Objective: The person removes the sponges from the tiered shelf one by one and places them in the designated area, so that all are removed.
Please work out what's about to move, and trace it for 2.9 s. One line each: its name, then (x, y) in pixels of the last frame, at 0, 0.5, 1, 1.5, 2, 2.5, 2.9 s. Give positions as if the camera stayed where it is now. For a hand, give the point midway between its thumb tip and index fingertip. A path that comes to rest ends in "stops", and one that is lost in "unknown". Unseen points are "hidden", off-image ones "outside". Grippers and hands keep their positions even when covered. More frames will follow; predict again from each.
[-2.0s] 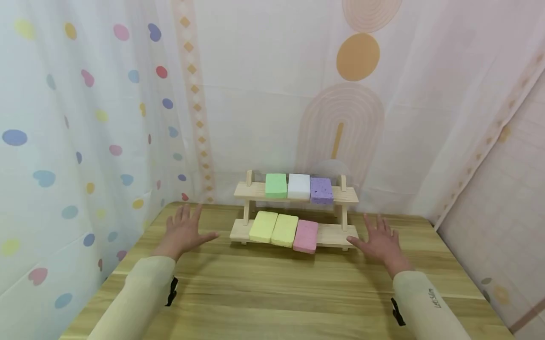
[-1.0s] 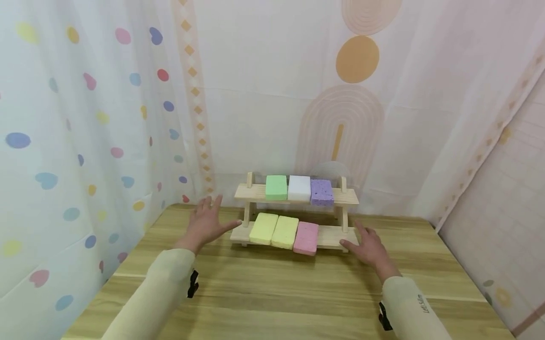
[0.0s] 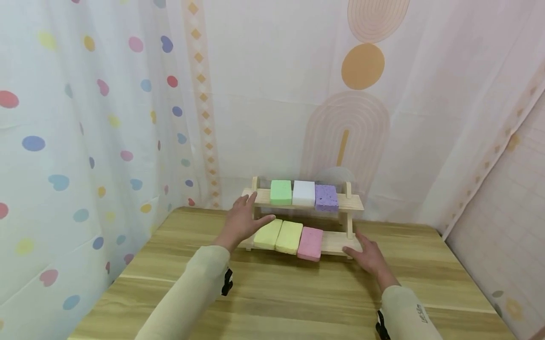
left hand: (252, 203) (258, 200) (263, 193) (267, 193) stops

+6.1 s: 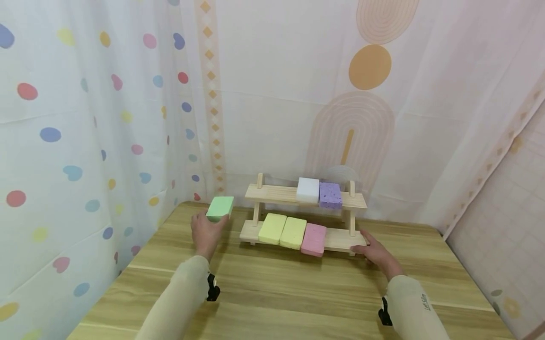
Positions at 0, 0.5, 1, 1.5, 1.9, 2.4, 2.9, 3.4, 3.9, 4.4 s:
green sponge: (220, 208) (222, 213) (226, 221) (227, 225) stops
left hand: (207, 214) (208, 218) (210, 225) (210, 229) (208, 230) (213, 219) (227, 206) (250, 192) (271, 189) (289, 191)

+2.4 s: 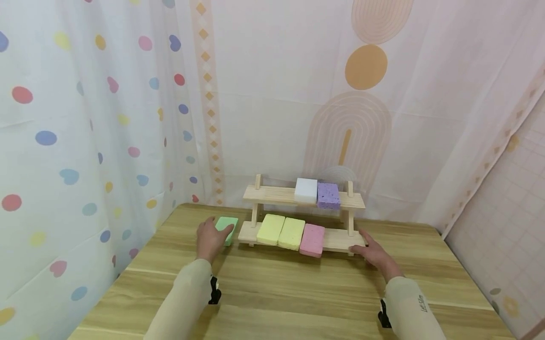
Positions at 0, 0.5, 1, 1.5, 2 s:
left hand: (211, 220) (225, 207) (247, 193) (269, 190) (287, 192)

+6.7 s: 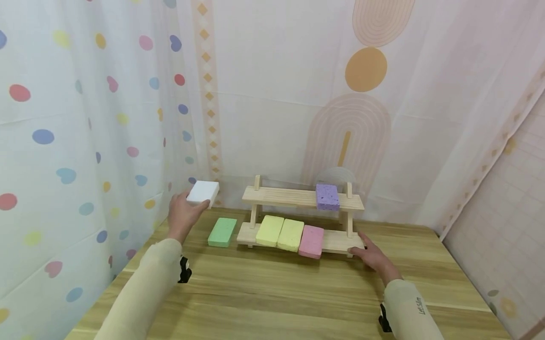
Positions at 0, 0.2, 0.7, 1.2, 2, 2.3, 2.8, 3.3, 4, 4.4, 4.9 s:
white sponge: (203, 194) (201, 200) (200, 214) (198, 222) (199, 227) stops
left hand: (189, 196) (187, 202) (186, 217) (184, 225) (184, 230) (184, 231) (183, 222) (192, 209) (208, 196) (221, 189) (247, 185)

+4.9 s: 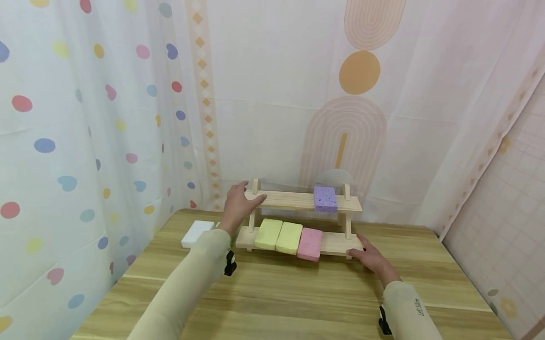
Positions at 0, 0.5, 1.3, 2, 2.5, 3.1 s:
left hand: (245, 188) (269, 190) (302, 198) (315, 202) (314, 203) (304, 204)

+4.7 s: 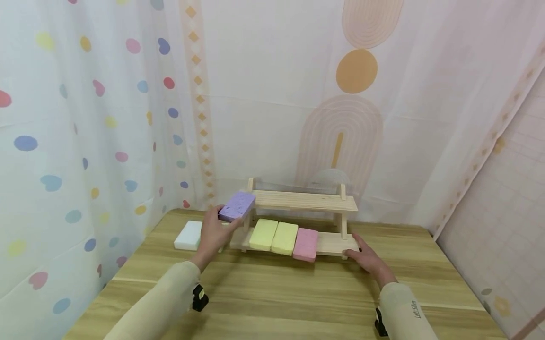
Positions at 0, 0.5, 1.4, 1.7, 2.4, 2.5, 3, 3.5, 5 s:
purple sponge: (238, 206) (213, 209) (172, 215) (167, 218) (163, 226) (163, 226) (165, 230) (168, 234) (177, 228)
left hand: (222, 213) (197, 215) (156, 220) (151, 222) (148, 228) (148, 229) (149, 233) (149, 234) (174, 221)

